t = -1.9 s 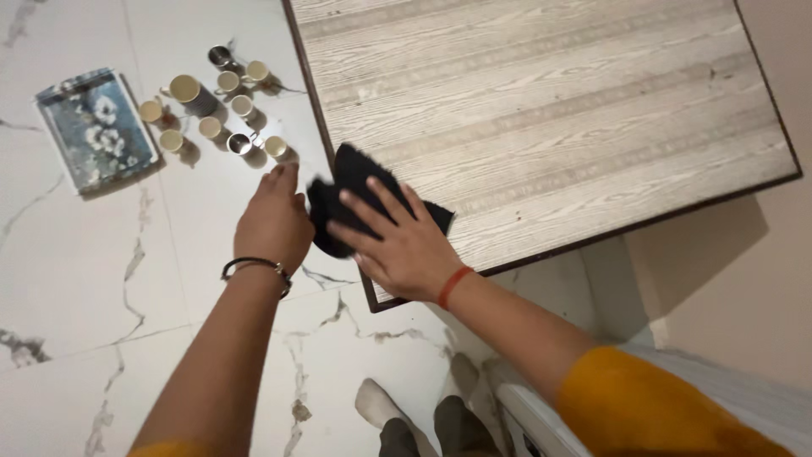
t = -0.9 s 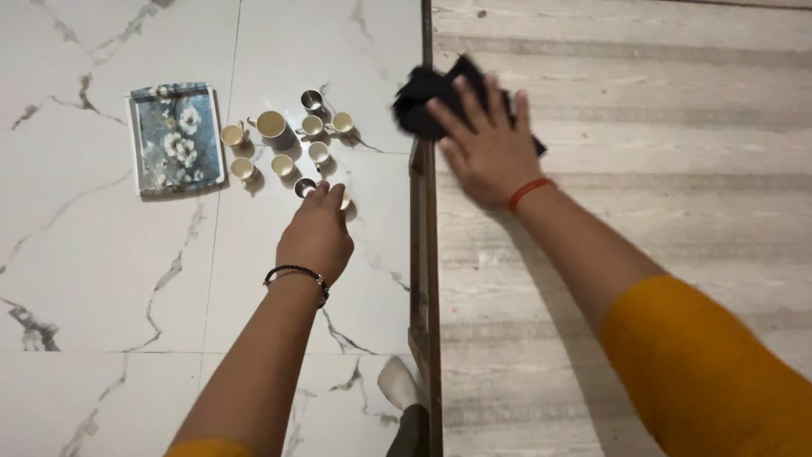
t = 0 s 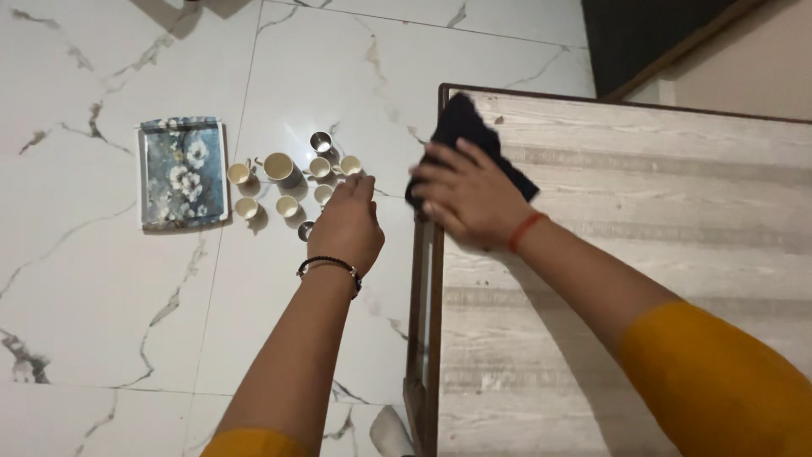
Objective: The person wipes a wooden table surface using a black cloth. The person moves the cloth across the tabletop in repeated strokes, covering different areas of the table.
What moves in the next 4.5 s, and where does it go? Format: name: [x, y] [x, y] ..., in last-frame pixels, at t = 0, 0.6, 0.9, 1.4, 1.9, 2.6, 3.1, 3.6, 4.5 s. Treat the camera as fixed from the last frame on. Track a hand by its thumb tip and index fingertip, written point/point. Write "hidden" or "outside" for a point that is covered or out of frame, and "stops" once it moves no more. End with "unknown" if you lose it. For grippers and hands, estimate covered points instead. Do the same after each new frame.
black cloth: [466, 159] [586, 128] [698, 153] [736, 164] [571, 141] [794, 175] [561, 153] [447, 182] [615, 185]
left hand: [369, 207]/[370, 181] [460, 161]/[463, 122] [503, 156]/[488, 114] [508, 156]/[494, 116] [519, 160]/[524, 116] [475, 155]/[473, 114] [374, 206]/[369, 168] [360, 197]/[358, 157] [619, 153]/[595, 126]
right hand: [426, 210]/[418, 196] [555, 123]/[547, 93] [670, 137]/[673, 111] [698, 150]/[714, 119] [551, 122]/[541, 104] [786, 165]/outside [533, 167]/[533, 127] [414, 200]/[404, 161] [610, 155]/[604, 162]

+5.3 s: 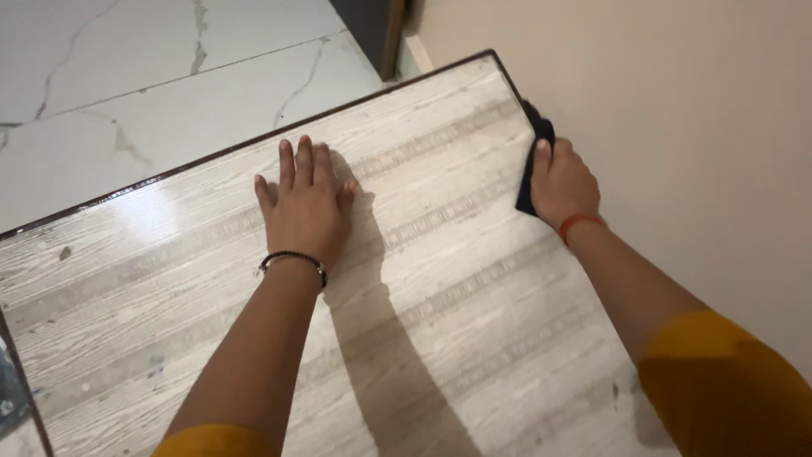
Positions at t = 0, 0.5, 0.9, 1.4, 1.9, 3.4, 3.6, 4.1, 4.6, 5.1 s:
black cloth: [535, 155] [619, 257] [493, 297] outside outside outside outside outside outside outside
left hand: [352, 183]/[319, 144] [313, 273]/[283, 224] [287, 353]/[256, 304] outside/[269, 432] outside outside outside outside outside outside
right hand: [542, 143]/[551, 152] [614, 259]/[656, 238] [457, 318]/[477, 270] outside outside/[620, 445] outside outside outside outside outside

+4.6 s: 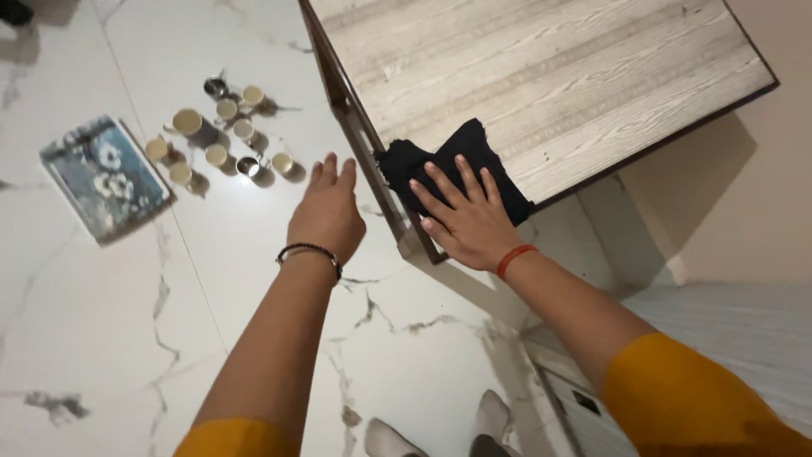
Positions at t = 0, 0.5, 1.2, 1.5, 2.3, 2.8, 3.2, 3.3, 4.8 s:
black cloth: [454, 175] [442, 73] [639, 81] [619, 113] [372, 58] [384, 143] [401, 150] [396, 126] [352, 95]
left hand: [344, 204]/[350, 164] [341, 95]/[347, 62] [391, 5]/outside outside [336, 1]/outside [332, 0]/outside [351, 27]/[366, 14] [360, 54]/[375, 37] [334, 17]/outside
right hand: [425, 223]/[415, 183] [408, 113]/[404, 80] [602, 70]/[628, 57] [582, 98]/[619, 95] [336, 66]/[360, 37] [367, 133]/[384, 121] [374, 120]/[408, 115] [366, 95]/[399, 88] [335, 95]/[344, 70]

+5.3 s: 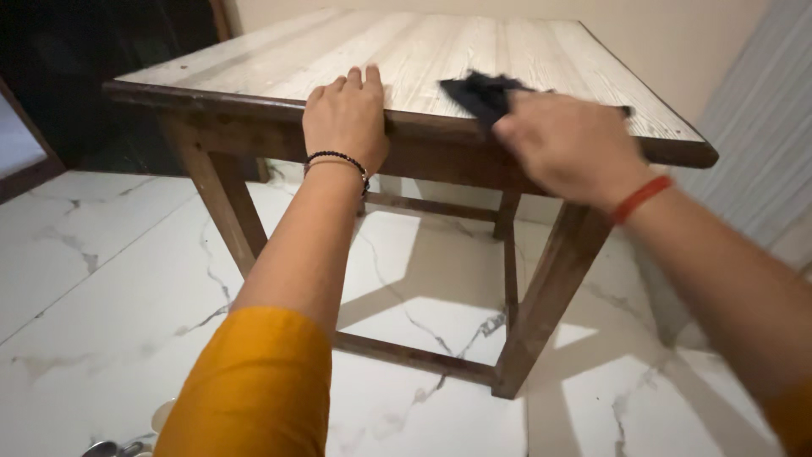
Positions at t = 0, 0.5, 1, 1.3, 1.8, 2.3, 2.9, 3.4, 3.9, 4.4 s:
black cloth: [520, 108] [461, 94] [628, 112] [586, 117] [301, 75] [322, 101] [605, 89] [585, 131] [501, 114] [540, 87]
left hand: [364, 121]/[368, 74] [370, 119]/[372, 108] [362, 113]/[374, 104] [349, 132]/[371, 75] [186, 136]/[150, 54] [245, 89]/[230, 56] [368, 106]/[357, 101] [367, 106]/[360, 109] [425, 95]/[412, 99] [422, 96]/[403, 88]
right hand: [513, 132]/[524, 131] [421, 111]/[418, 77] [592, 151]/[595, 105] [551, 154]/[547, 112] [266, 112]/[254, 66] [289, 123]/[283, 95] [552, 95]/[554, 78] [578, 137]/[553, 124] [480, 140]/[454, 115] [511, 96]/[498, 78]

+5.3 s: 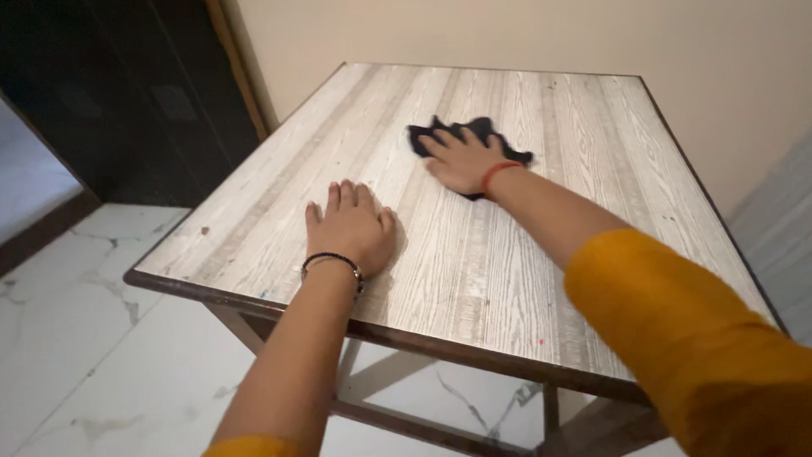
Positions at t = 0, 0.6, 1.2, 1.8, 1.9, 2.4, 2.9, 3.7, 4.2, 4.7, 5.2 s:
black cloth: [467, 149] [552, 116] [540, 108] [438, 136] [443, 138] [568, 106] [389, 122] [439, 137] [612, 114] [608, 166] [404, 187]
left hand: [383, 212]/[356, 184] [417, 207]/[365, 175] [409, 201]/[359, 162] [405, 212]/[350, 171] [404, 209]/[349, 170] [233, 210]/[184, 206] [199, 225]/[185, 221] [342, 189]/[313, 199] [469, 165]/[439, 170] [460, 161]/[425, 162] [337, 198]/[299, 203]
right hand: [427, 166]/[424, 139] [520, 123]/[514, 106] [520, 114]/[506, 97] [414, 153]/[399, 134] [427, 145]/[409, 132] [543, 110]/[541, 91] [358, 135]/[354, 112] [426, 148]/[403, 132] [594, 121]/[581, 104] [602, 190]/[568, 168] [390, 219]/[356, 196]

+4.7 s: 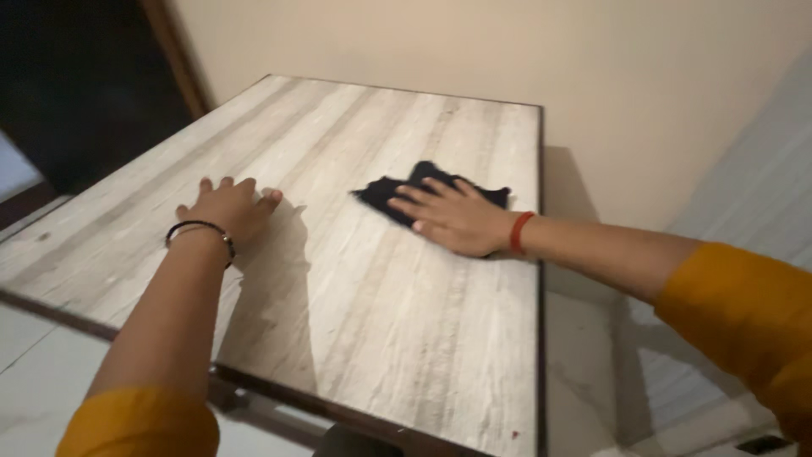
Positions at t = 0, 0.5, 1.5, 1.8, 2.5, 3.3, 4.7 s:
black cloth: [429, 201] [208, 221] [414, 139] [293, 173] [202, 222] [287, 136] [287, 109]
left hand: [275, 194]/[254, 191] [124, 234]/[95, 236] [123, 263]/[65, 278] [118, 255]/[80, 273] [94, 290]/[30, 315] [70, 307]/outside [236, 216]/[155, 188]
right hand: [417, 227]/[396, 200] [175, 257]/[151, 231] [380, 148]/[384, 126] [256, 196]/[251, 164] [177, 253]/[157, 227] [256, 152]/[259, 130] [272, 125]/[259, 113]

